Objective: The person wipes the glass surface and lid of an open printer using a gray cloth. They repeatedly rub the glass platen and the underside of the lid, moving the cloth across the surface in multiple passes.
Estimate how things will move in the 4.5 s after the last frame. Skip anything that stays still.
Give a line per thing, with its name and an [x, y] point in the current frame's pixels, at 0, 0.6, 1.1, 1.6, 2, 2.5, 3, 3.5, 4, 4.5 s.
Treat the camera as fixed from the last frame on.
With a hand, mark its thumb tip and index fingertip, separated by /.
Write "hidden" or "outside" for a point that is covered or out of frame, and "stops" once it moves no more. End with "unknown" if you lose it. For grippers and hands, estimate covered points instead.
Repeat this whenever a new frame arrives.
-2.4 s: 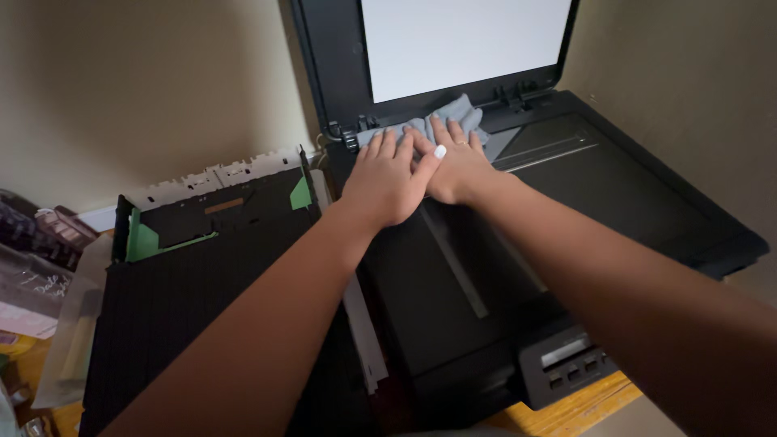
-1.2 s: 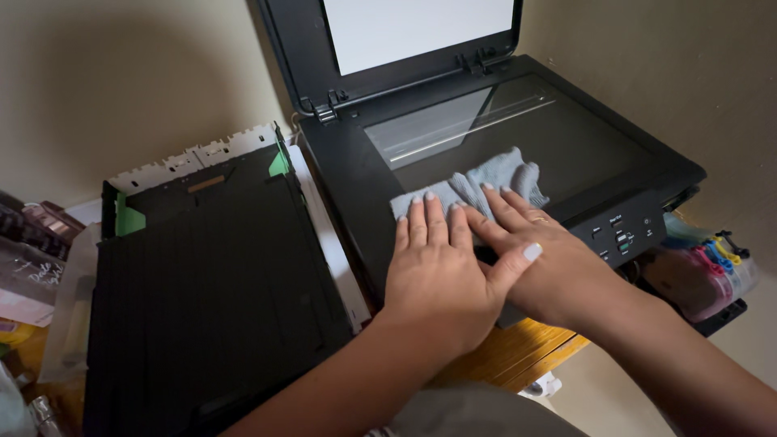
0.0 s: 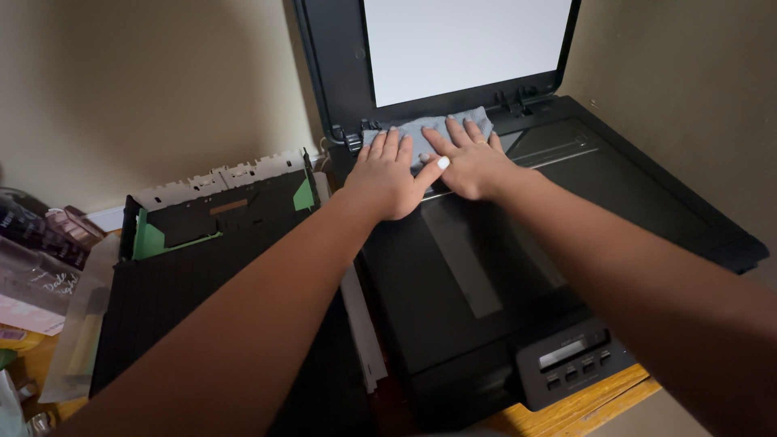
gray cloth: [427, 131] [450, 200] [499, 269] [464, 244] [428, 172] [426, 141] [454, 185] [507, 258] [521, 255] [516, 245]
left hand: [441, 165]/[402, 133] [486, 258]/[419, 203] [552, 391]/[472, 284] [510, 345]/[439, 248] [433, 224]/[405, 179] [425, 182]/[405, 143] [470, 244]/[439, 193] [546, 359]/[486, 282] [530, 334]/[502, 272] [508, 262]/[491, 205]
right hand: [427, 159]/[428, 128] [462, 239]/[453, 193] [522, 323]/[500, 262] [479, 290]/[449, 249] [433, 213]/[420, 174] [427, 175]/[427, 137] [466, 223]/[462, 179] [518, 309]/[512, 256] [532, 296]/[513, 259] [526, 261]/[520, 216]

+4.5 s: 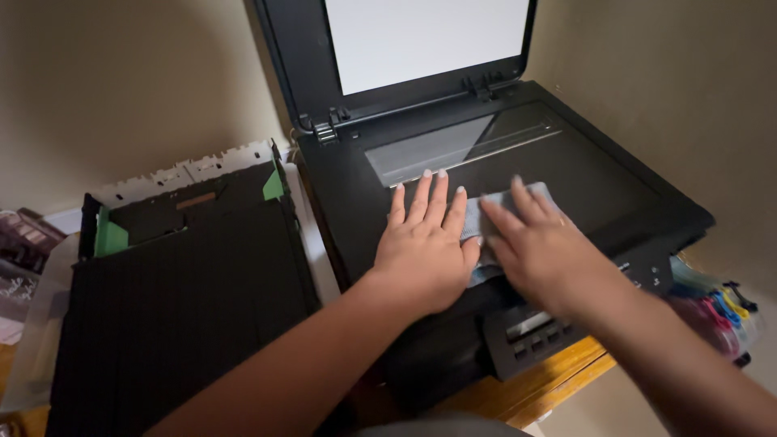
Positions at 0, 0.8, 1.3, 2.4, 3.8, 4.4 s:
gray cloth: [483, 225] [457, 140] [437, 123] [520, 227] [489, 128] [481, 130]
left hand: [474, 240]/[458, 186] [447, 169]/[443, 132] [439, 139]/[445, 105] [575, 315]/[526, 244] [483, 142]/[481, 115] [476, 148]/[473, 115]
right hand: [493, 239]/[487, 197] [457, 159]/[457, 130] [451, 124]/[455, 97] [551, 259]/[547, 218] [489, 134]/[495, 112] [487, 135]/[497, 105]

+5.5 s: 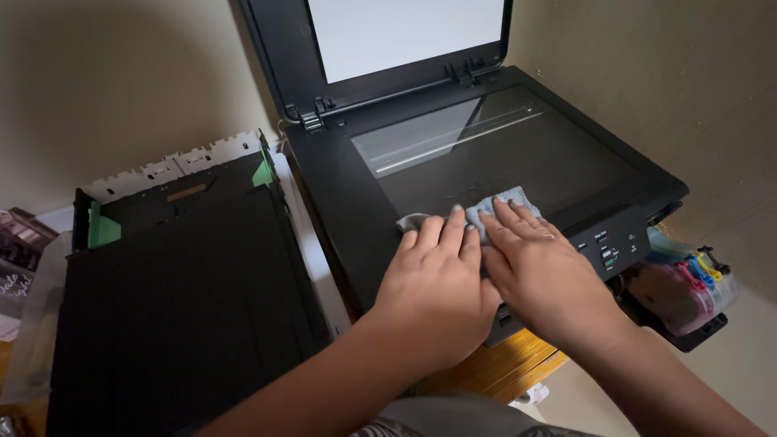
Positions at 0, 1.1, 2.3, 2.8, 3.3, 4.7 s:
gray cloth: [475, 218] [498, 171] [484, 93] [447, 157] [489, 219] [504, 225]
left hand: [486, 286]/[469, 226] [539, 233]/[502, 169] [486, 188]/[451, 149] [480, 194]/[452, 155] [466, 202]/[432, 162] [462, 205]/[435, 174]
right hand: [493, 254]/[491, 215] [488, 221]/[494, 161] [464, 98]/[489, 75] [446, 202]/[443, 147] [463, 260]/[464, 210] [489, 260]/[492, 225]

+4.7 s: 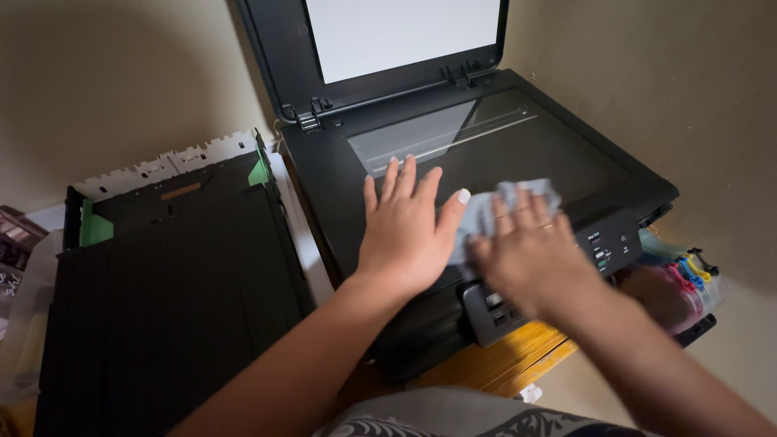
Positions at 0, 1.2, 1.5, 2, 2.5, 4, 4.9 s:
gray cloth: [500, 221] [607, 171] [540, 202] [455, 272] [544, 234] [382, 138] [408, 178]
left hand: [460, 199]/[433, 169] [454, 206]/[432, 174] [462, 212]/[441, 179] [456, 203]/[437, 174] [463, 209]/[446, 178] [379, 161]/[371, 127] [417, 211]/[404, 170]
right hand: [485, 254]/[488, 221] [592, 174]/[614, 152] [532, 230]/[541, 210] [445, 305]/[457, 243] [525, 254]/[572, 199] [394, 157]/[386, 129] [428, 202]/[420, 170]

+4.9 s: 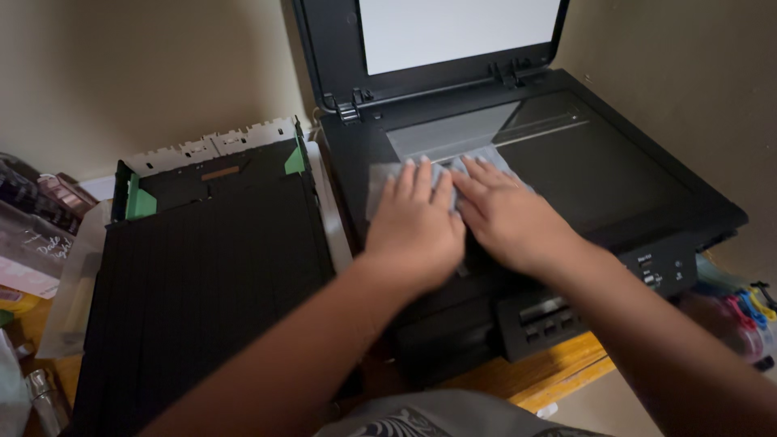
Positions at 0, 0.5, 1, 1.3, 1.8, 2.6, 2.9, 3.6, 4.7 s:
gray cloth: [444, 180] [503, 211] [421, 121] [460, 98] [439, 107] [558, 74] [544, 84] [556, 91] [651, 153]
left hand: [451, 215]/[441, 171] [456, 239]/[453, 172] [410, 189]/[397, 140] [419, 178]/[405, 136] [418, 172]/[402, 125] [417, 169]/[405, 127] [417, 173]/[407, 130] [422, 173]/[412, 134] [423, 174]/[417, 138]
right hand: [464, 206]/[458, 172] [463, 256]/[454, 203] [404, 138]/[397, 111] [445, 97]/[443, 84] [431, 112]/[424, 92] [555, 81]/[563, 78] [533, 86]/[533, 72] [531, 95]/[539, 78] [656, 164]/[675, 148]

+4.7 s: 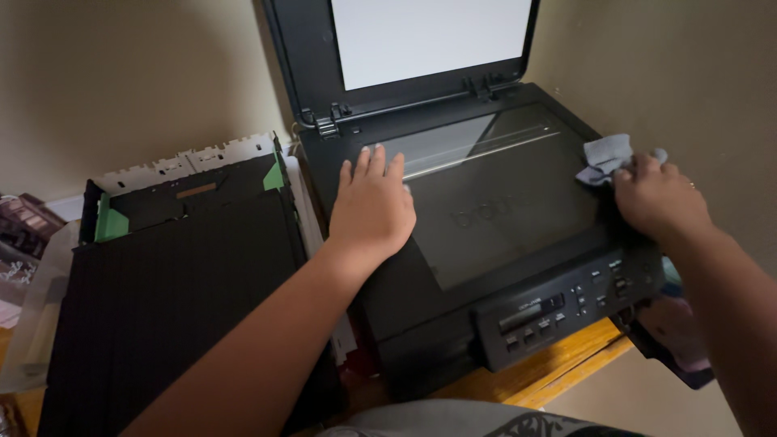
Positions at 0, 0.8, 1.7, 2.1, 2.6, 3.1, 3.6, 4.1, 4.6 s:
gray cloth: [617, 161] [564, 223] [557, 234] [512, 189] [579, 190] [528, 233] [459, 231] [441, 170] [468, 175]
left hand: [403, 187]/[396, 152] [467, 206]/[443, 176] [457, 196]/[437, 169] [455, 193]/[436, 169] [454, 193]/[433, 169] [450, 192]/[429, 168] [431, 183]/[408, 159] [425, 174]/[394, 152] [415, 165]/[380, 144]
right hand: [621, 172]/[638, 156] [547, 242]/[561, 207] [544, 256]/[543, 227] [491, 212]/[492, 187] [560, 198]/[557, 179] [528, 265]/[514, 223] [459, 274]/[436, 237] [424, 207]/[419, 191] [458, 185]/[443, 164]

